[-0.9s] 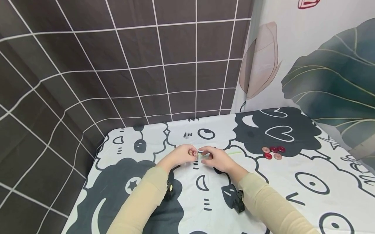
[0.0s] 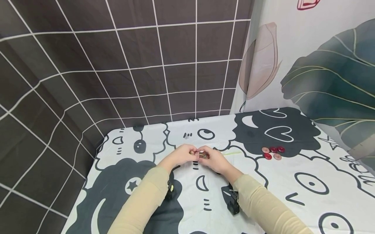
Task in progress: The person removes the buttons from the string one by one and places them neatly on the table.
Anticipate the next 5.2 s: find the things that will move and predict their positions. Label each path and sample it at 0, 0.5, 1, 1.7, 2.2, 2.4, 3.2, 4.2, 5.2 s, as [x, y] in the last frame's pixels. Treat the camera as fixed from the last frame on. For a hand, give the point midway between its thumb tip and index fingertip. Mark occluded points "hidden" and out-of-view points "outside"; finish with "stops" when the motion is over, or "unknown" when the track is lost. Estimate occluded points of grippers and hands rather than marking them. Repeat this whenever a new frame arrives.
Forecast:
light green string: [227, 153] [227, 153] [202, 155] [206, 154] [209, 153] [209, 153] [213, 152] [215, 151] [218, 151]
pink button: [197, 153] [199, 154] [205, 154] [212, 153] [215, 152] [217, 152] [226, 151] [236, 149] [246, 148]
right hand: [200, 156] [202, 157] [207, 156] [214, 155] [218, 154] [220, 153] [229, 152] [240, 151] [250, 149]

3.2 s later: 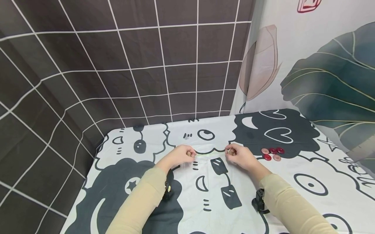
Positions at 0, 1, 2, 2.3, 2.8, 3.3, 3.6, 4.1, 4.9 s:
pink button: [226, 151] [236, 149] [246, 148] [250, 148] [260, 148] [264, 149] [270, 150] [280, 152] [285, 155]
right hand: [229, 153] [240, 151] [249, 150] [253, 150] [264, 149] [270, 149] [275, 150] [286, 153] [290, 159]

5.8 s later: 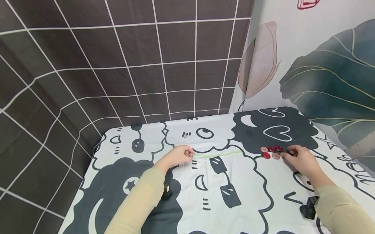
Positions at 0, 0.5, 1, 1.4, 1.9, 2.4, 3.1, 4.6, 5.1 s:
light green string: [216, 155] [216, 156] [216, 155] [215, 156] [213, 156] [210, 156] [203, 155] [225, 154] [226, 154]
right hand: [290, 153] [276, 147] [251, 146] [239, 147] [229, 149] [220, 152] [203, 155] stops

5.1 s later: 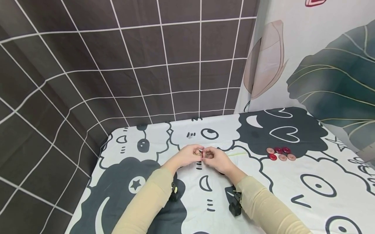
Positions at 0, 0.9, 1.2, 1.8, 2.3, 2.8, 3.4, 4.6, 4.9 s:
light green string: [230, 155] [232, 154] [232, 154] [234, 154] [205, 154] [207, 154] [210, 153] [216, 151] [217, 151]
pink button: [203, 154] [204, 153] [204, 154] [204, 154] [209, 154] [213, 153] [218, 152] [229, 151] [231, 151]
right hand: [205, 157] [206, 156] [205, 156] [205, 157] [209, 156] [214, 154] [220, 153] [230, 152] [232, 152]

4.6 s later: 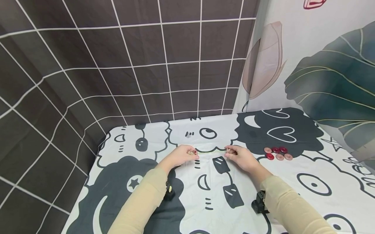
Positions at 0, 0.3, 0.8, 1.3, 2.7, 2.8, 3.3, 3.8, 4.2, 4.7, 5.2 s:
pink button: [227, 150] [229, 150] [234, 150] [240, 150] [260, 152] [262, 152] [268, 152] [272, 155] [274, 159] [273, 162] [273, 163]
right hand: [228, 152] [230, 151] [236, 151] [242, 152] [262, 152] [263, 152] [270, 153] [275, 157] [275, 161] [275, 166] [275, 165]

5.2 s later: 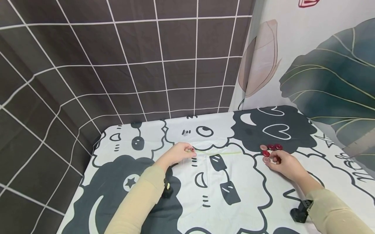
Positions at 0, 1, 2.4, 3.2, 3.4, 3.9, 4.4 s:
light green string: [216, 153] [216, 153] [212, 153] [204, 151] [201, 151] [227, 153] [227, 153]
right hand: [271, 162] [273, 164] [222, 148] [203, 151] [201, 151] [198, 152] [197, 153]

